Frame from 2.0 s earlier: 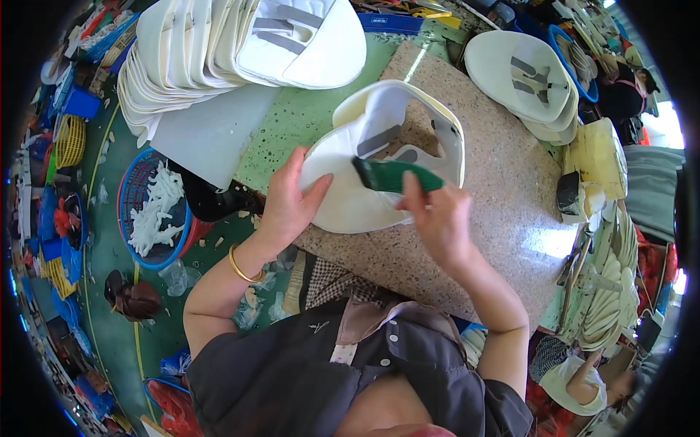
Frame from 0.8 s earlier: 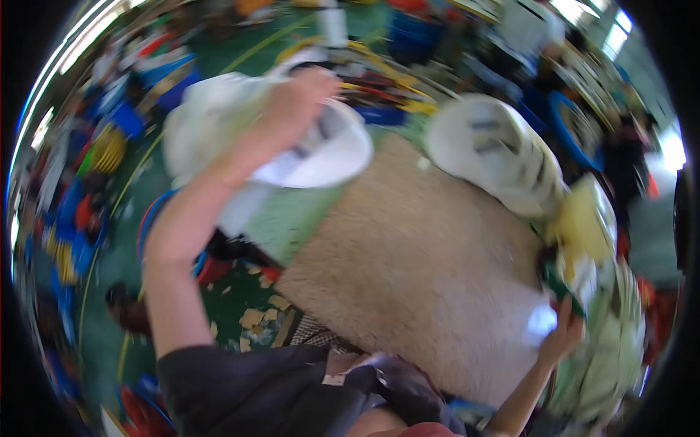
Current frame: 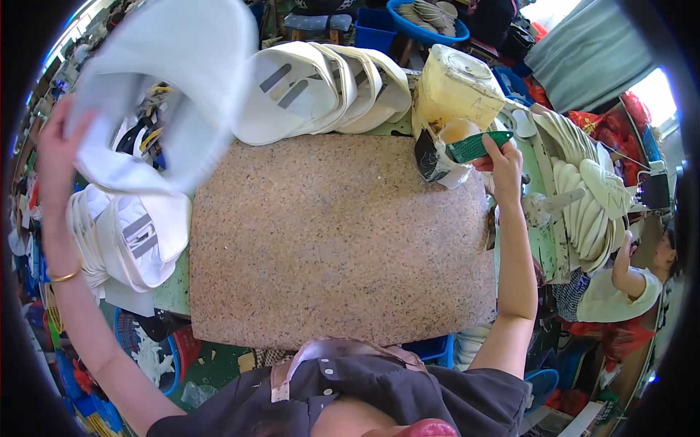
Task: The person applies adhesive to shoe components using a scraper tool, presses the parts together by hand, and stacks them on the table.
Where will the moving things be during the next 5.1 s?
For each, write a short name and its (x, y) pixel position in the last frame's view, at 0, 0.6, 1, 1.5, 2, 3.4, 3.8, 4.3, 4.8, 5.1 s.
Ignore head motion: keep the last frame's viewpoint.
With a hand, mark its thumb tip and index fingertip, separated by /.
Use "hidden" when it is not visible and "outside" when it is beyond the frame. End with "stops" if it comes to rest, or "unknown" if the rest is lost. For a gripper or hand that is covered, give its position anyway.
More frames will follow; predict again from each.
green glue brush: (478, 146) (372, 201) (319, 219) (374, 204) (336, 239) (258, 272) (246, 227) (437, 205) (444, 184) (442, 195)
white shoe upper: (164, 98) (319, 205) (318, 205) (317, 212) (339, 208) (235, 232) (225, 227) (263, 102) (253, 102) (253, 102)
white shoe upper: (148, 235) (148, 235) (148, 235) (148, 235) (148, 235) (148, 235) (148, 235) (148, 235) (143, 238) (170, 206)
left hand: (85, 124)/(83, 102) (284, 177)/(308, 163) (290, 184)/(309, 168) (330, 163)/(324, 146) (295, 219)/(287, 211) (214, 271)/(197, 249) (204, 261)/(187, 239) (236, 128)/(217, 119) (111, 209)/(117, 196) (139, 188)/(139, 177)
right hand: (484, 134)/(480, 142) (387, 188)/(386, 196) (327, 217)/(328, 214) (369, 219)/(367, 215) (350, 240)/(346, 230) (258, 274)/(268, 279) (254, 230)/(253, 227) (456, 208)/(448, 205) (466, 187)/(458, 184) (465, 198)/(456, 195)

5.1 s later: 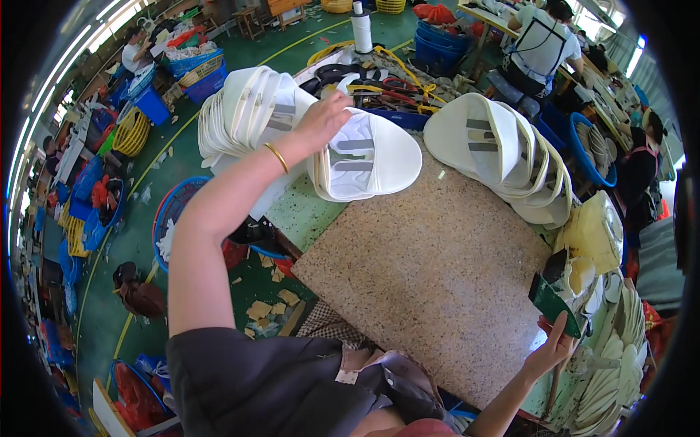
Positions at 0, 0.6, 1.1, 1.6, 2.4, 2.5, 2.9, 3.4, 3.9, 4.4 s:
green glue brush: (553, 305) (593, 298) (585, 286) (581, 291) (494, 227) (499, 223) (502, 304) (503, 297) (589, 283) (512, 236)
white shoe upper: (364, 155) (354, 117) (401, 126) (469, 261) (458, 258) (460, 259) (464, 258) (466, 259) (534, 223) (524, 231)
left hand: (346, 117)/(352, 109) (312, 85)/(315, 75) (366, 51)/(376, 35) (471, 208)/(485, 200) (458, 210)/(459, 206) (460, 210)/(462, 206) (471, 214)/(477, 208) (500, 229)/(491, 214) (558, 205)/(559, 194) (521, 216)/(522, 203)
right hand: (566, 316)/(560, 311) (597, 300)/(595, 301) (596, 283)/(589, 285) (590, 293)/(586, 290) (505, 221)/(504, 223) (506, 225)/(506, 227) (512, 299)/(509, 298) (505, 300)/(508, 293) (601, 281)/(597, 285) (513, 242)/(516, 240)

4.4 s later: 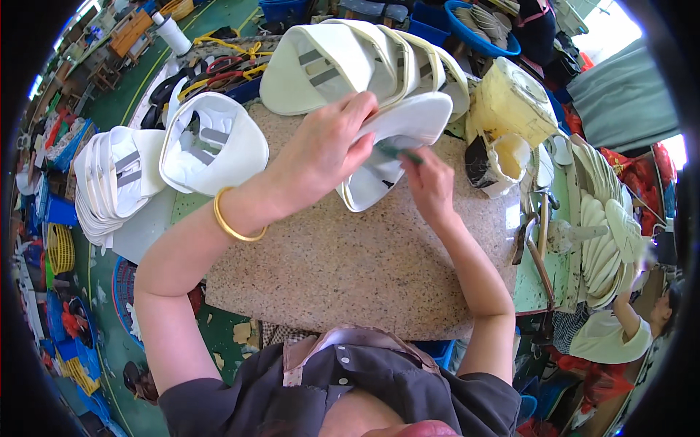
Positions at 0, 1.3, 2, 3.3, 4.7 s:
green glue brush: (398, 152) (320, 233) (477, 228) (416, 190) (322, 224)
white shoe upper: (392, 147) (279, 206) (252, 92) stops
white shoe upper: (213, 144) (213, 144) (213, 144) (372, 179) (353, 176)
left hand: (376, 133)/(370, 118) (241, 241)/(223, 220) (233, 71)/(221, 51) (336, 144)/(364, 113) (296, 203)/(292, 194)
right hand: (403, 158)/(405, 153) (335, 230)/(338, 232) (494, 234)/(487, 230) (412, 188)/(412, 191) (350, 226)/(338, 206)

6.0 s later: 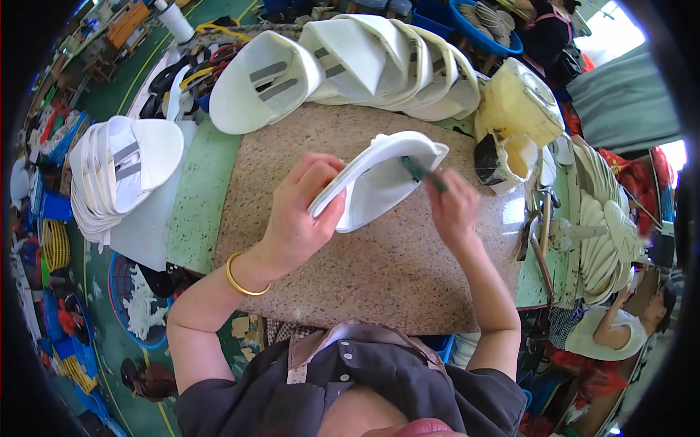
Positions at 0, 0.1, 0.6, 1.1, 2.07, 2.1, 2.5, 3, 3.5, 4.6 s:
green glue brush: (422, 174) (388, 208) (342, 222) (359, 182) (455, 204) (462, 204) (455, 208) (479, 197) (531, 157) (378, 156)
white shoe upper: (377, 180) (366, 185) (311, 181) (306, 183) (294, 171) (267, 154) (235, 87) stops
white shoe upper: (140, 158) (140, 158) (140, 158) (140, 158) (140, 158) (140, 158) (140, 158) (150, 183) (238, 49) (352, 150)
left hand: (345, 192)/(343, 180) (327, 206)/(326, 192) (270, 214)/(253, 195) (270, 222)/(251, 201) (234, 174)/(222, 146) (217, 164)/(206, 139) (175, 88)/(158, 63) (126, 146)/(126, 137) (166, 76)/(160, 53) (341, 118)/(367, 101)
right hand: (427, 180)/(429, 178) (405, 207)/(406, 202) (361, 216)/(362, 208) (356, 188)/(360, 192) (469, 212)/(459, 211) (483, 212)/(474, 211) (478, 208)/(472, 212) (506, 204)/(497, 198) (539, 157)/(543, 164) (383, 158)/(384, 157)

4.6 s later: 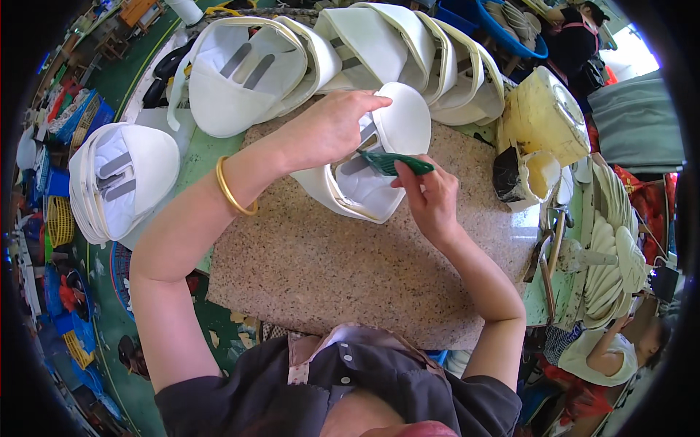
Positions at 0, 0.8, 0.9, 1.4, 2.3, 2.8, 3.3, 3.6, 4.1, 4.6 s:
green glue brush: (395, 163) (373, 217) (377, 219) (401, 198) (507, 195) (367, 220) (330, 190) (359, 243) (369, 228) (462, 230)
white shoe upper: (366, 153) (363, 162) (370, 163) (369, 192) (419, 170) (312, 180) (316, 185) (316, 190) (317, 177) (230, 85)
left hand: (358, 119)/(388, 102) (401, 120)/(401, 93) (409, 115)/(414, 87) (325, 214)/(322, 193) (375, 196)/(381, 178) (259, 220)/(247, 196) (264, 226)/(247, 191) (262, 230)/(246, 194) (274, 187)/(260, 158) (156, 96)/(127, 74)
right hand: (400, 166)/(400, 164) (381, 221)/(377, 214) (387, 229)/(385, 222) (389, 221)/(379, 207) (525, 191)/(516, 199) (373, 219)/(373, 210) (332, 197)/(333, 199) (362, 230)/(362, 232) (377, 234)/(376, 232) (495, 231)/(482, 231)

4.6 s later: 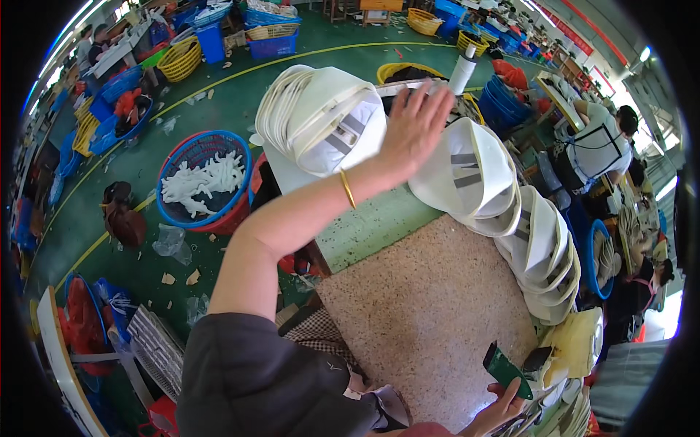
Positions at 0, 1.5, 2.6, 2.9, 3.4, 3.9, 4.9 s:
green glue brush: (506, 371) (506, 392) (535, 370) (523, 335) (525, 332) (484, 350) (428, 354)
white shoe upper: (339, 126) (403, 210) (504, 311) (498, 316) (500, 317) (492, 306) (439, 317)
left hand: (432, 126)/(441, 92) (393, 160)/(399, 155) (512, 288)/(530, 292) (503, 296)/(529, 297) (507, 303)/(529, 304) (533, 294)/(538, 280) (408, 316)/(416, 299)
right hand: (526, 380)/(514, 379) (516, 402)/(508, 398) (547, 375)/(542, 373) (526, 335)/(519, 338) (523, 337)/(520, 334) (484, 351)/(482, 347) (427, 358)/(436, 346)

